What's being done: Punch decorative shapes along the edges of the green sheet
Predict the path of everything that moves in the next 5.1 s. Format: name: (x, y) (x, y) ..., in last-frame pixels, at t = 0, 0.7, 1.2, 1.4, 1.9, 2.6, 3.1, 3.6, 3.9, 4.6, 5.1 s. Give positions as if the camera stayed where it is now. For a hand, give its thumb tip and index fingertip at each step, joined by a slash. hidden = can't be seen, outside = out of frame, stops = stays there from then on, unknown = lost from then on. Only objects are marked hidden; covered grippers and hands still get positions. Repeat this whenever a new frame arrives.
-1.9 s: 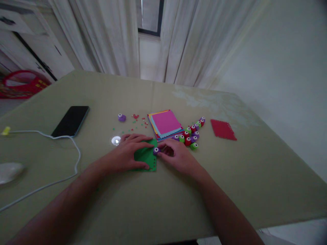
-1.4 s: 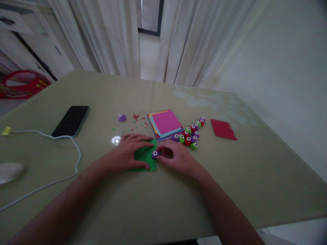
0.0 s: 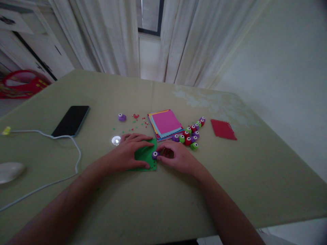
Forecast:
purple craft punch: (155, 155) (155, 155) (156, 155) (156, 155) (156, 155) (155, 156) (155, 155) (153, 156) (160, 150) (163, 146) (165, 143)
right hand: (157, 158)/(155, 153) (156, 158)/(155, 153) (156, 158)/(156, 152) (159, 152)/(159, 147) (157, 153)/(158, 152) (155, 155)/(160, 153) (156, 154)/(160, 154) (155, 156)/(157, 149) (162, 150)/(161, 148) (156, 136)/(157, 132) (121, 120)/(122, 118)

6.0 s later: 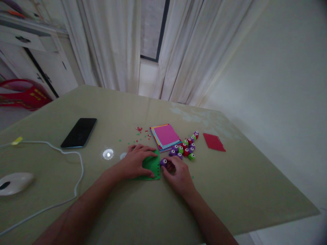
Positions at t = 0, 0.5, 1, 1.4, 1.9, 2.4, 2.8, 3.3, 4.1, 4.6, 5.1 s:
right hand: (164, 167)/(162, 161) (164, 167)/(163, 161) (164, 168)/(163, 162) (164, 168)/(163, 162) (164, 169)/(162, 163) (162, 164)/(159, 158) stops

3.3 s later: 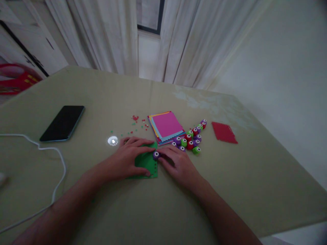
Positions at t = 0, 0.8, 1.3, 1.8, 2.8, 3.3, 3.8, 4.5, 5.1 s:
right hand: (159, 158)/(153, 153) (160, 159)/(154, 154) (159, 160)/(155, 154) (159, 160)/(156, 153) (155, 154)/(157, 153) (153, 155)/(159, 153) (153, 156)/(160, 153) (153, 155)/(158, 152) (161, 156)/(161, 152)

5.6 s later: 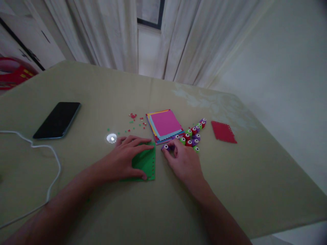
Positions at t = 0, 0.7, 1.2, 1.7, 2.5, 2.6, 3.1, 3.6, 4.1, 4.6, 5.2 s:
green paper sheet: (142, 162) (141, 162) (140, 160) (140, 152) (145, 155) (146, 151) (151, 149) (152, 144) (153, 134) (156, 138) (162, 129)
purple craft punch: (166, 148) (174, 145) (177, 140) hidden hidden hidden hidden hidden hidden hidden hidden
left hand: (147, 175)/(154, 148) (147, 166)/(151, 145) (146, 161)/(148, 141) (149, 149)/(148, 134) (144, 141)/(138, 127) (144, 140)/(139, 125) (141, 135)/(135, 127) (140, 134)/(137, 132) (142, 137)/(138, 134) (145, 139)/(141, 134) (149, 142)/(145, 140)
right hand: (165, 149)/(167, 147) (171, 146)/(173, 142) (174, 141)/(175, 137) (157, 151)/(158, 151) (160, 153)/(162, 156) (161, 151)/(163, 155) (163, 146)/(165, 151) (167, 142)/(168, 145) (165, 146)/(169, 137) (169, 140)/(168, 140) (166, 144)/(168, 138)

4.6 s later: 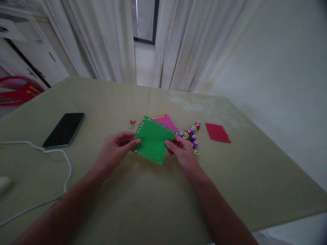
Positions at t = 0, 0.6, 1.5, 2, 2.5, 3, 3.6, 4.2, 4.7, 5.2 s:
green paper sheet: (153, 140) (158, 132) (155, 134) (147, 140) (146, 147) stops
bunch of colorful craft punches: (191, 137) (191, 137) (191, 137) (191, 137) (191, 137) (200, 145) (206, 161) (161, 211) (90, 179) (120, 138)
left hand: (143, 141)/(139, 137) (146, 142)/(143, 142) (148, 146)/(148, 148) (142, 140)/(141, 136) (145, 145)/(140, 130) (198, 161)/(191, 134) (198, 161)/(195, 142) (155, 196)/(161, 176) (101, 175)/(100, 156) (128, 140)/(117, 125)
right hand: (164, 141)/(165, 142) (162, 144)/(164, 140) (159, 147)/(160, 145) (155, 152)/(157, 151) (202, 120)/(201, 118) (193, 122)/(191, 125) (193, 138)/(189, 139) (161, 169)/(157, 171) (96, 154)/(97, 155) (143, 123)/(141, 121)

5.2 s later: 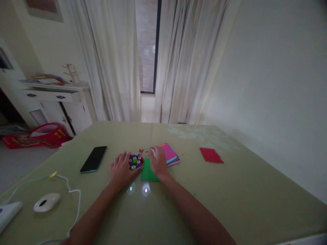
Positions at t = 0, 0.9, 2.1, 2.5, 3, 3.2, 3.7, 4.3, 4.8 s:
green paper sheet: (149, 171) (163, 162) (165, 162) (171, 158) (164, 161) (162, 163) (161, 163) (161, 163) (167, 167)
bunch of colorful craft punches: (134, 161) (141, 157) (138, 156) stops
green craft punch: hidden (142, 161) (149, 163) (151, 166) (154, 177) (156, 180) (155, 180) (154, 181) (148, 168)
left hand: (138, 165)/(130, 154) (144, 163)/(141, 157) (152, 164)/(152, 159) (156, 168)/(154, 162) (162, 177)/(155, 177) (165, 180)/(161, 176) (165, 181)/(162, 173) (164, 183)/(160, 176) (153, 165)/(152, 165)
right hand: (150, 150)/(148, 148) (169, 161)/(170, 154) (174, 158)/(177, 156) (178, 157)/(181, 155) (173, 159)/(176, 156) (172, 160)/(174, 157) (171, 160)/(173, 157) (172, 159)/(174, 156) (173, 158)/(176, 155)

